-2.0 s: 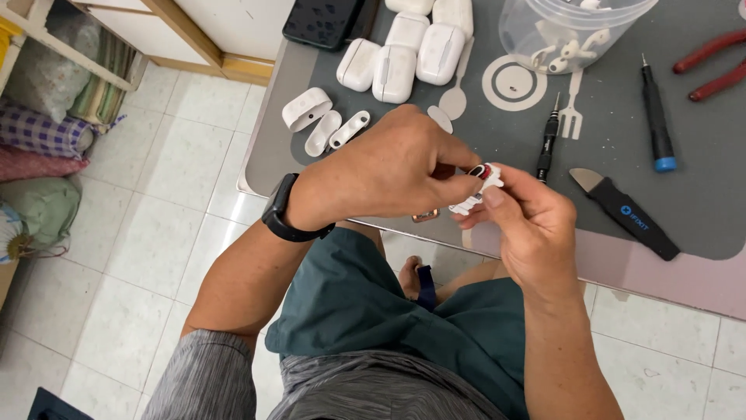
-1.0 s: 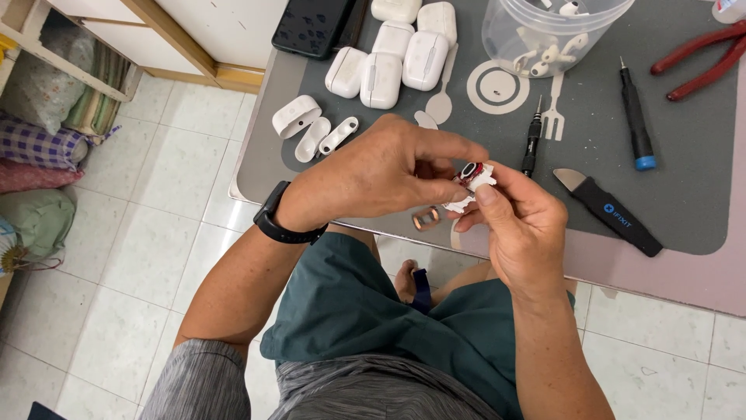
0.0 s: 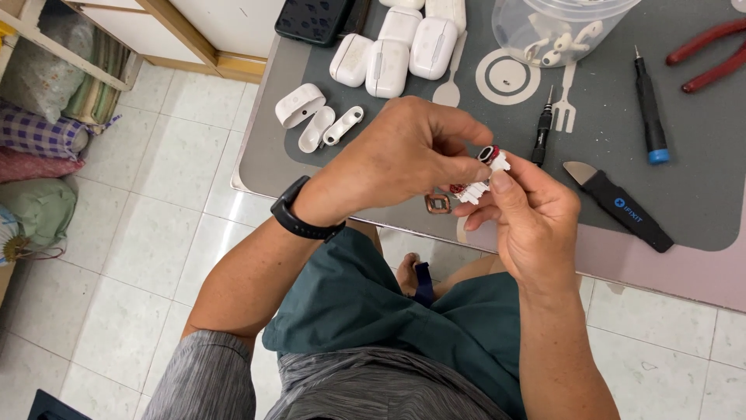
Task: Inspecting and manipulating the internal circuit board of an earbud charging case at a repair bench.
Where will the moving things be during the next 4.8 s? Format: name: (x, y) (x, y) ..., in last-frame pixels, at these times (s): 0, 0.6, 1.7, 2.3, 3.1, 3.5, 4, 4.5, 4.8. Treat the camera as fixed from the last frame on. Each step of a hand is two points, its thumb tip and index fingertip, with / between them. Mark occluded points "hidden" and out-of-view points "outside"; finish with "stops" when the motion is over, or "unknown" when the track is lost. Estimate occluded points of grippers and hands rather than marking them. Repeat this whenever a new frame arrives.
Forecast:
red and white circuit board assembly with coil: (481, 175) (501, 179) (505, 169) (519, 160) (490, 174) (482, 179) (489, 182) stops
left hand: (488, 171)/(490, 150) (522, 177)/(527, 144) (471, 195)/(483, 159) (493, 208)/(498, 148) (489, 199)/(507, 152) (443, 200)/(443, 132) (465, 207)/(489, 176) (462, 189)/(483, 175) (458, 200)/(476, 209)
right hand: (497, 174)/(482, 151) (515, 177)/(485, 165) (520, 170)/(507, 152) (534, 165)/(526, 146) (503, 182)/(516, 142) (488, 193)/(506, 159) (489, 194)/(507, 165) (494, 193)/(510, 161) (494, 193)/(514, 162)

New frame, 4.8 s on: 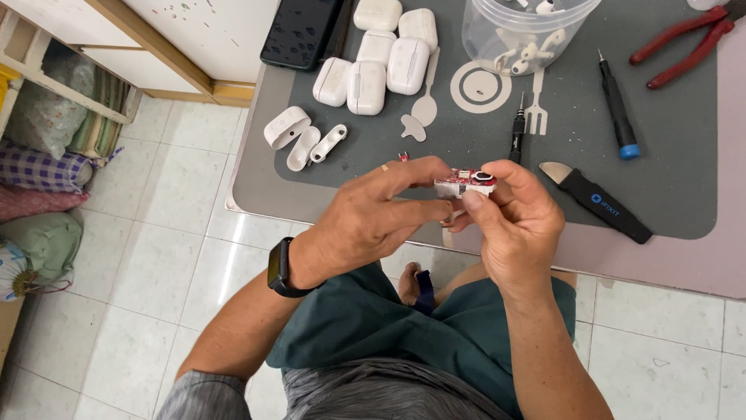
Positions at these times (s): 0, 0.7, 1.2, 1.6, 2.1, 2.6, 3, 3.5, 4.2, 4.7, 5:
red and white circuit board assembly with coil: (465, 184) (468, 185) (469, 185) (468, 180) (467, 181) (458, 187) (452, 190) (450, 185) (495, 164) (506, 163) (508, 169)
left hand: (433, 206)/(450, 213) (456, 200)/(463, 186) (447, 187)/(464, 180) (439, 191)/(459, 199) (469, 202)/(455, 202) (452, 192)/(441, 163) (445, 205)/(428, 142) (446, 203)/(433, 137) (473, 184)/(475, 146) (479, 188)/(508, 168) (498, 176)/(509, 173)
right hand: (471, 197)/(488, 167) (470, 198)/(479, 166) (468, 192)/(474, 165) (472, 192)/(481, 164) (473, 196)/(490, 166) (457, 211)/(474, 205) (451, 215)/(487, 159) (446, 209)/(461, 174) (517, 171)/(502, 149) (533, 165)/(508, 154) (533, 170)/(504, 159)

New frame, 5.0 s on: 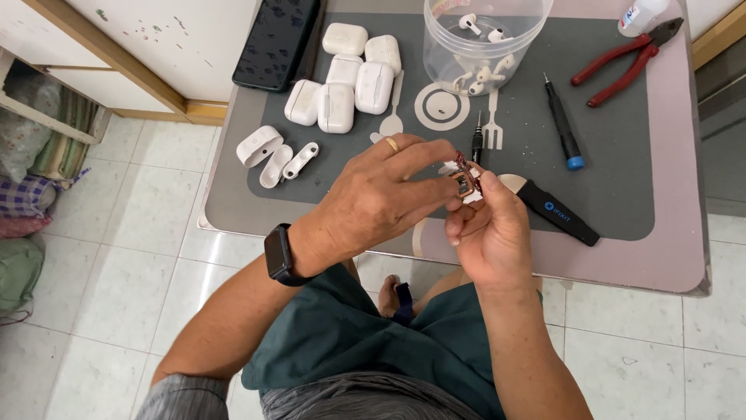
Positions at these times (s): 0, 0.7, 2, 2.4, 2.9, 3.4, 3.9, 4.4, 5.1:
red and white circuit board assembly with coil: (465, 181) (458, 187) (428, 190) (424, 196) (449, 178) (469, 175) (460, 180) (463, 182) (453, 189)
left hand: (453, 187)/(462, 185) (452, 198)/(448, 168) (404, 173)/(415, 167) (399, 178)/(410, 180) (375, 155)/(388, 153) (374, 182)/(369, 191) (365, 181)/(376, 189) (448, 192)/(449, 201) (453, 169)/(464, 175)
right hand: (489, 182)/(464, 172) (484, 177)/(453, 168) (439, 198)/(437, 172) (432, 205)/(435, 172) (464, 186)/(458, 161) (478, 181)/(476, 157) (470, 187)/(470, 159) (462, 189)/(462, 162) (461, 195)/(460, 163)

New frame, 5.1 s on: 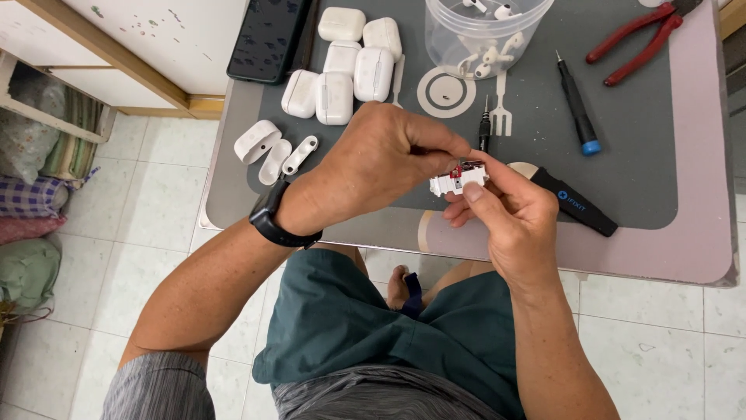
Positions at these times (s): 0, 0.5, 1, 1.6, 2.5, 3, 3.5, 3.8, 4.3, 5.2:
red and white circuit board assembly with coil: (459, 180) (460, 180) (464, 178) (460, 181) (447, 205) (450, 203) (452, 203) (455, 205) (448, 200) (460, 212)
tiny red circuit board piece: (456, 173) (457, 179) (458, 179) (459, 181) (446, 204) (447, 201) (449, 201) (445, 200) (448, 197) hidden
left hand: (457, 159)/(470, 166) (456, 157)/(471, 157) (451, 187)/(464, 172) (455, 201)/(464, 173) (432, 220)/(437, 186) (431, 204)/(431, 167) (430, 210)/(436, 200) (437, 209)/(444, 179) (472, 251)/(429, 165) (457, 227)/(463, 202)
right hand: (468, 186)/(466, 152) (468, 186)/(466, 153) (470, 189)/(469, 151) (470, 190)/(469, 157) (452, 215)/(454, 187) (454, 217)/(459, 184) (452, 218)/(460, 183) (452, 216)/(458, 182) (453, 212)/(456, 187) (457, 221)/(462, 190)

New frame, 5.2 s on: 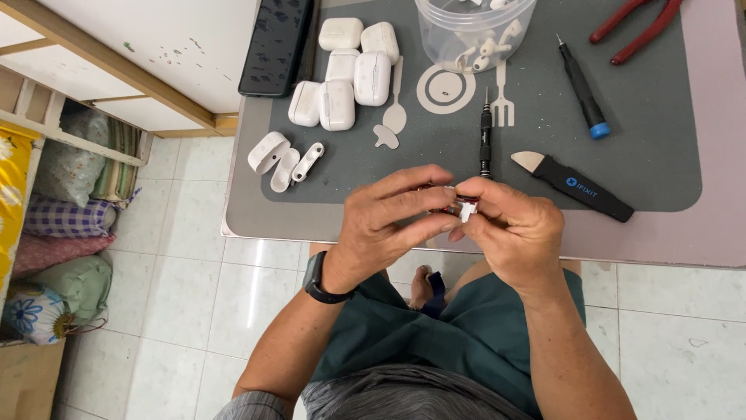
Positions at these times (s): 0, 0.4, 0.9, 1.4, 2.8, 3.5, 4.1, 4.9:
red and white circuit board assembly with coil: (458, 205) (451, 212) (431, 214) (430, 212) (413, 194) (401, 190) (405, 183) (401, 189)
black precision screwdriver with silver rings: (486, 134) (486, 134) (486, 134) (486, 134) (486, 134) (468, 140) (496, 70) (499, 83)
left hand: (454, 220)/(456, 195) (454, 222)/(444, 187) (441, 237)/(439, 190) (432, 226)/(431, 179) (404, 195)/(409, 185) (395, 196)/(403, 181) stops
right hand: (460, 215)/(461, 183) (454, 218)/(457, 188) (449, 221)/(444, 206) (435, 232)/(437, 197) (422, 198)/(419, 177) (494, 112)/(489, 129) (468, 66)/(482, 66) (476, 72)/(489, 80)

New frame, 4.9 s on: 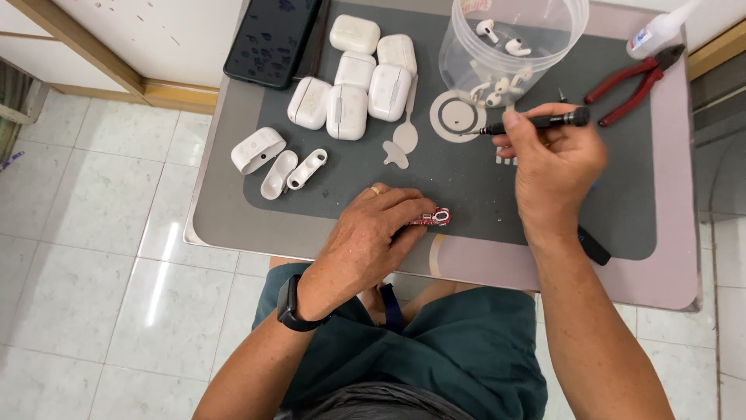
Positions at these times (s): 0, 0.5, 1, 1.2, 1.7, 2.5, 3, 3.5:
red and white circuit board assembly with coil: (431, 217) (435, 212) (441, 209) (445, 209) (449, 211) (453, 211) (456, 212) (455, 218)
black precision screwdriver with silver rings: (534, 124) (535, 208) (534, 215) (529, 217) (520, 213) (515, 218) (517, 217) (512, 213)
left hand: (426, 220)/(438, 203) (430, 215)/(440, 199) (429, 211)/(452, 205) (434, 212)/(456, 208) (440, 216)/(458, 208) (442, 218)/(459, 208) (445, 220)/(459, 209) (453, 221)/(463, 211)
right hand: (517, 110)/(529, 120) (511, 194)/(525, 201) (510, 197)/(524, 203) (505, 197)/(518, 203) (496, 195)/(514, 204) (495, 198)/(509, 210) (505, 203)/(510, 211) (514, 207)/(512, 208)

